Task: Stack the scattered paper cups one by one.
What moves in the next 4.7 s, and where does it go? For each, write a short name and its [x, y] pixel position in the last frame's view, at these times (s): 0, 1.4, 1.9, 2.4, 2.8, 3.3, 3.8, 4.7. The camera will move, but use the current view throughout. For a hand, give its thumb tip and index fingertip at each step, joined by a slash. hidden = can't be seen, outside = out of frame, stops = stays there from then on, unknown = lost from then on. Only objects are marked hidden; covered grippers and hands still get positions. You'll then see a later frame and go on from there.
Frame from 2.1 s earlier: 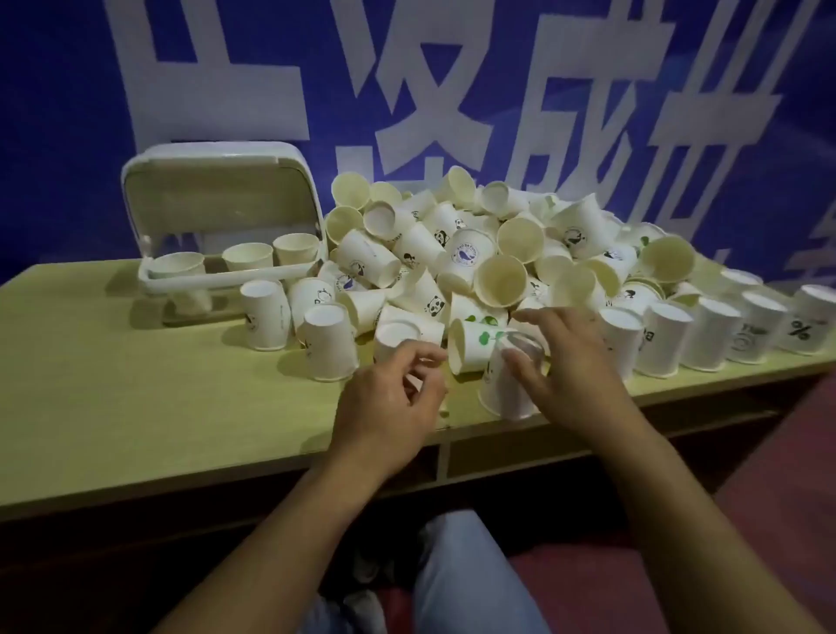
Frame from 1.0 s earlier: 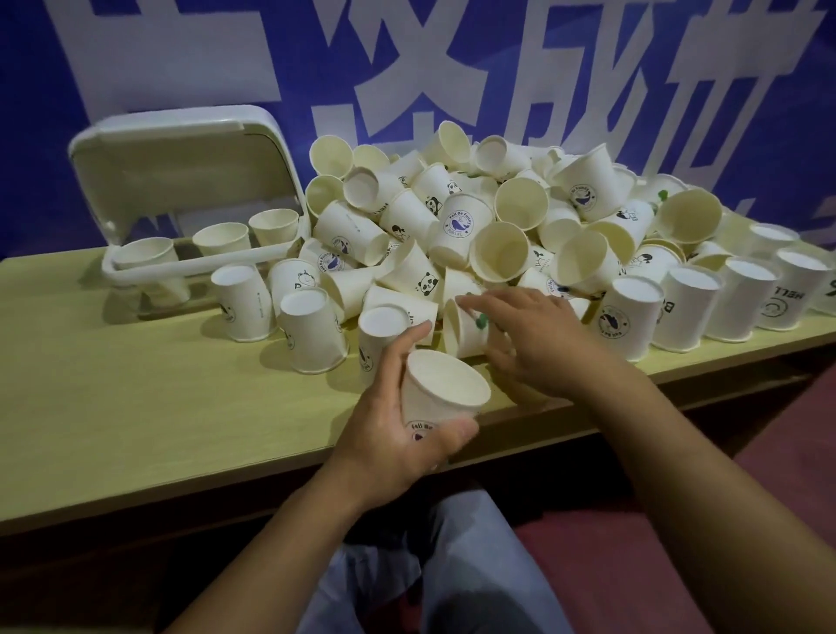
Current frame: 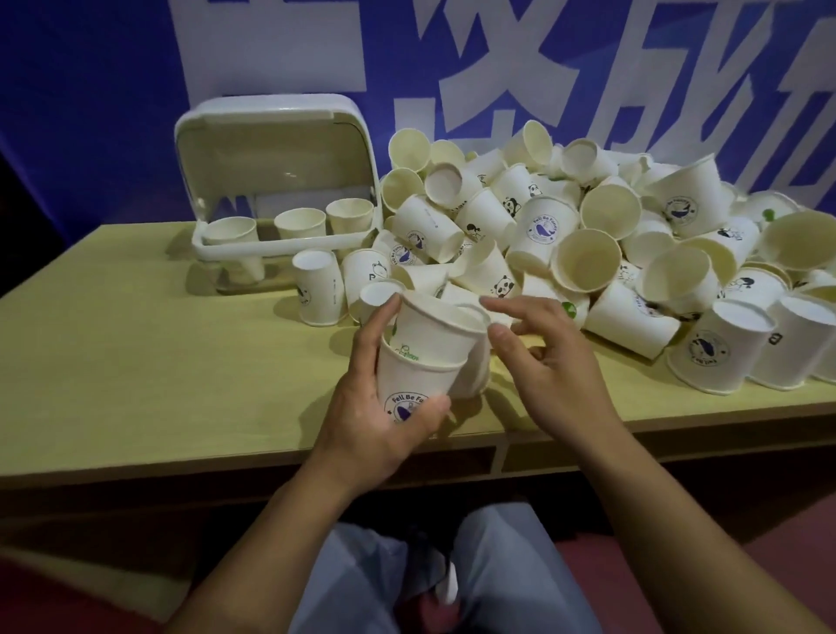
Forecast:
whale-logo paper cup forming a stack base: [414, 386] [338, 376] [308, 364] [324, 369] [307, 365] [320, 359] [306, 359] [273, 348]
paper cup with blue whale logo: [473, 369] [352, 308] hidden hidden hidden hidden hidden hidden
paper cup with blue whale logo: [378, 301] hidden [384, 318] [338, 276] [308, 303] hidden hidden hidden
paper cup with Bear print: [470, 302] [470, 302] [470, 302] [470, 302] [470, 302] [446, 321] [315, 272] hidden
paper cup with blue whale logo: [319, 286] [319, 286] [319, 286] [319, 286] [319, 286] [319, 286] [319, 286] [287, 236]
left hand: [450, 403]/[397, 288] [373, 395]/[322, 286] [330, 374]/[289, 300] [352, 384]/[312, 279] [340, 372]/[275, 274] [346, 377]/[311, 288] [338, 368]/[283, 270] [285, 345]/[257, 275]
right hand: [492, 325]/[480, 297] [381, 324]/[394, 264] [365, 320]/[375, 255] [345, 285]/[371, 267] [356, 313]/[340, 286] [446, 345]/[434, 286] [337, 275]/[351, 245] [301, 261]/[321, 211]

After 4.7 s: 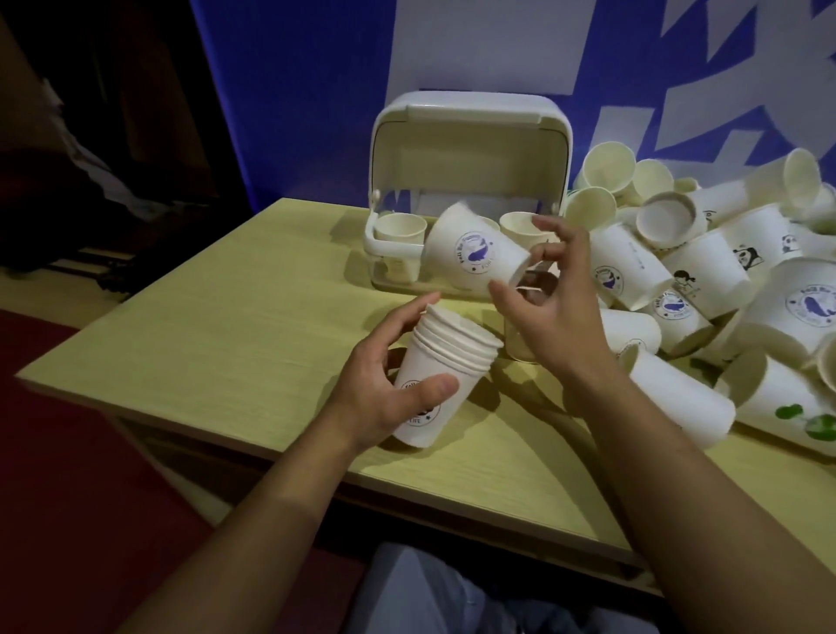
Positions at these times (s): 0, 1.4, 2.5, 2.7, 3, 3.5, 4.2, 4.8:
whale-logo paper cup forming a stack base: [440, 376] [477, 403] [796, 419] [805, 440] outside outside outside outside
paper cup with panda print: [677, 396] [677, 421] hidden hidden hidden hidden hidden hidden
left hand: [456, 379]/[439, 290] [492, 405]/[488, 305] [835, 445]/outside outside outside outside outside outside
right hand: [488, 284]/[523, 231] [630, 416]/[630, 340] outside outside outside outside outside outside

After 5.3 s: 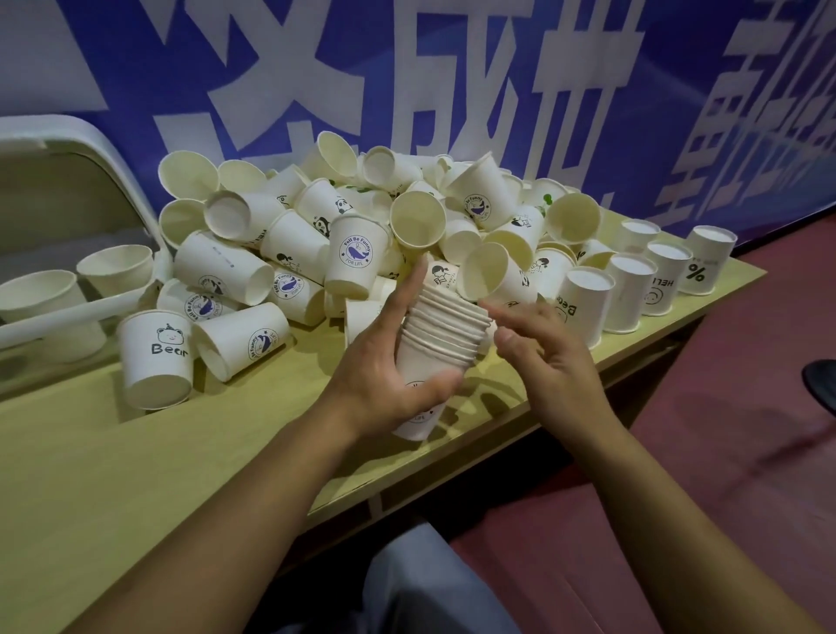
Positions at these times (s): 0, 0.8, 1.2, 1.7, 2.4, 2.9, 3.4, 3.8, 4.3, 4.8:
whale-logo paper cup forming a stack base: [435, 363] [432, 361] [426, 362] [378, 360] [343, 382] [357, 378] [312, 348] [307, 364] [317, 374] [307, 368]
paper cup with panda print: [494, 276] [482, 280] [492, 244] [392, 281] hidden hidden hidden hidden hidden hidden
paper cup with blue whale logo: hidden hidden hidden [443, 325] [457, 296] [396, 280] hidden hidden hidden hidden
paper cup with small lettering: hidden hidden hidden hidden hidden hidden [405, 332] [420, 275] [327, 257] [324, 257]
left hand: [464, 377]/[429, 255] [457, 371]/[431, 267] [456, 371]/[427, 265] [410, 367]/[358, 250] [369, 392]/[338, 280] [391, 395]/[359, 268] [328, 360]/[298, 253] [325, 377]/[299, 266] [335, 381]/[305, 268] [331, 375]/[290, 262]
right hand: [496, 326]/[482, 298] [469, 299]/[469, 244] [483, 237]/[511, 183] [440, 304]/[415, 260] [438, 304]/[452, 239] [390, 285]/[416, 237] [412, 342]/[401, 299] [413, 309]/[416, 248] [351, 262]/[362, 248] [343, 276]/[345, 233]

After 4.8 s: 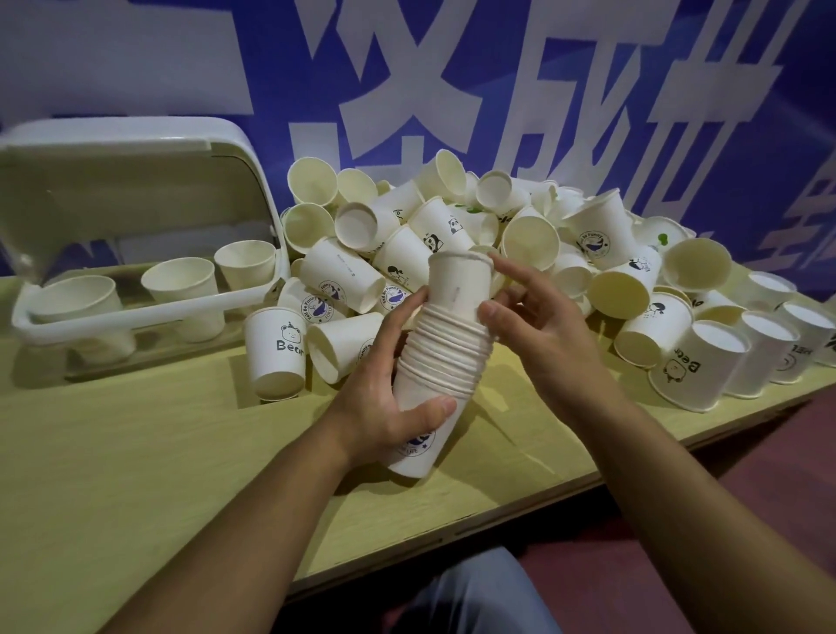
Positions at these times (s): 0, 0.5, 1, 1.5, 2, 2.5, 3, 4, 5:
whale-logo paper cup forming a stack base: [434, 392] [375, 342] [417, 375] [407, 370] [372, 350] [395, 366] [406, 379] [411, 371] [406, 364]
paper cup with green leaf print: hidden [440, 351] [491, 269] [425, 284] hidden hidden hidden hidden hidden
paper cup with Bear print: hidden [463, 308] [459, 311] [455, 313] [451, 316] [485, 287] [450, 264] hidden hidden
paper cup with cartoon girl print: [541, 312] [541, 312] [541, 312] [541, 312] [541, 312] [541, 312] [541, 312] [542, 346] [427, 277]
left hand: [456, 404]/[428, 285] [392, 337]/[326, 247] [445, 385]/[416, 273] [446, 376]/[392, 253] [404, 342]/[349, 257] [424, 366]/[389, 268] [442, 386]/[418, 271] [439, 376]/[401, 265] [436, 372]/[392, 259]
right hand: [477, 305]/[481, 261] [433, 374]/[437, 319] [477, 296]/[526, 208] [454, 293]/[453, 243] [457, 323]/[451, 284] [465, 303]/[497, 241] [444, 278]/[490, 217] [533, 371]/[538, 299] [463, 306]/[455, 281]

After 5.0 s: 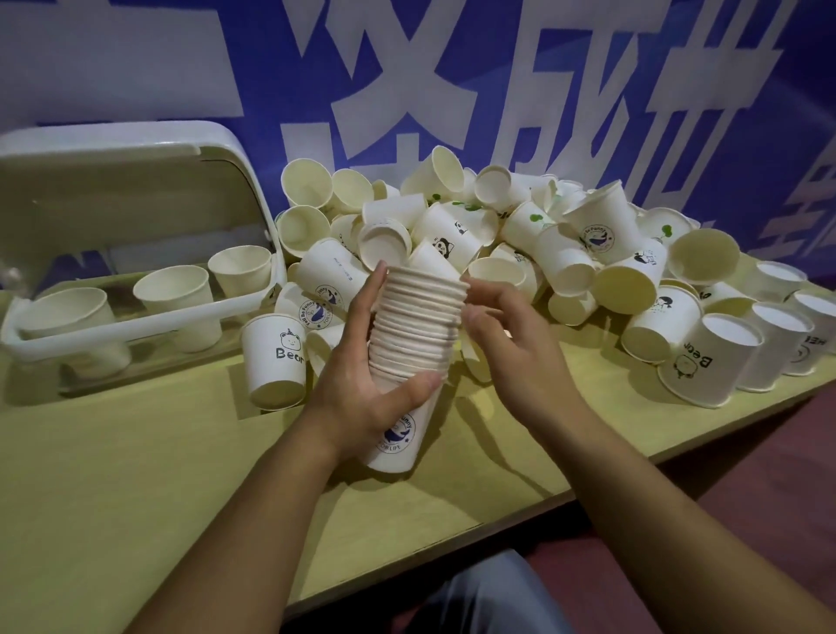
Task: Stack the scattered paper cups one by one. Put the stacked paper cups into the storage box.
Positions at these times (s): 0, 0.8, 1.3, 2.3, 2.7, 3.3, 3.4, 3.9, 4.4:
whale-logo paper cup forming a stack base: [409, 370] [417, 375] [431, 388] outside outside [38, 278] [31, 280] [23, 276] [23, 276]
paper cup with panda print: [478, 353] [507, 353] [461, 232] hidden hidden hidden hidden hidden hidden
paper cup with Bear print: [274, 359] [274, 359] [274, 359] [274, 359] [274, 359] [274, 359] [274, 359] [282, 359] [236, 279]
left hand: [441, 378]/[390, 261] [443, 379]/[397, 264] [468, 404]/[406, 256] outside [55, 239]/outside [96, 307]/outside [67, 295]/outside [298, 319]/[267, 299] [257, 298]/[223, 226]
right hand: [466, 308]/[456, 281] [500, 372]/[491, 295] [465, 253]/[494, 182] [137, 403]/[109, 405] [143, 406]/[109, 411] [140, 417]/[111, 429] [139, 423]/[112, 436] [131, 442]/[125, 431] [131, 447]/[112, 455]

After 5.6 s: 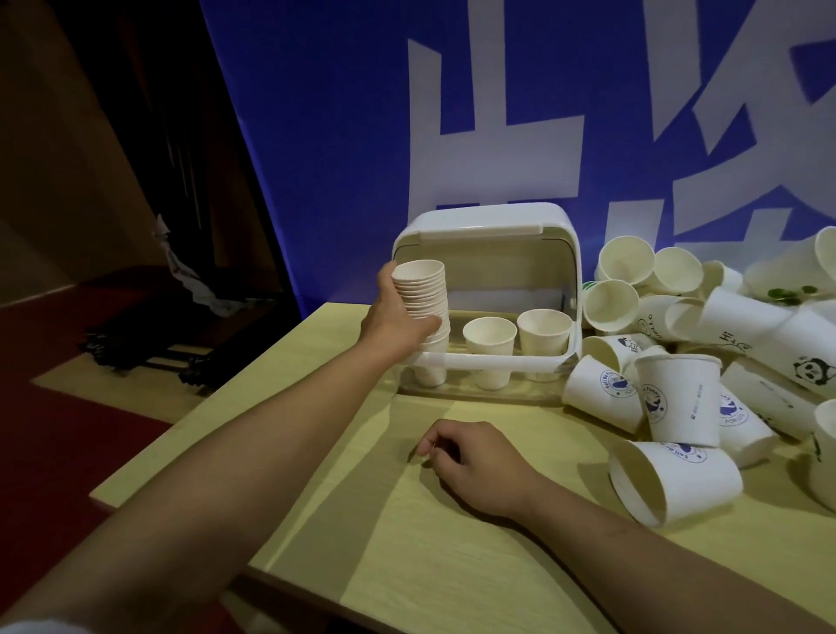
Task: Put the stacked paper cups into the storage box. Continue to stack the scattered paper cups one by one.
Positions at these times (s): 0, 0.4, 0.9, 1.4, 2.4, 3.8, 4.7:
whale-logo paper cup forming a stack base: [425, 314] [444, 294] [435, 296] [431, 289] [431, 289] hidden hidden
plain white paper cup: [430, 366] [450, 338] [444, 335] [444, 339] [442, 351] hidden hidden
paper cup with blue whale logo: [675, 481] [675, 481] [675, 481] [675, 481] [736, 541] outside outside
left hand: [440, 321]/[397, 263] [465, 297]/[425, 279] [454, 289]/[420, 285] [460, 309]/[443, 299] [650, 534]/[657, 457] outside outside
right hand: [434, 448]/[418, 455] [435, 448]/[417, 452] [435, 446]/[419, 451] [575, 369]/[550, 364] [713, 548]/[736, 458] outside outside

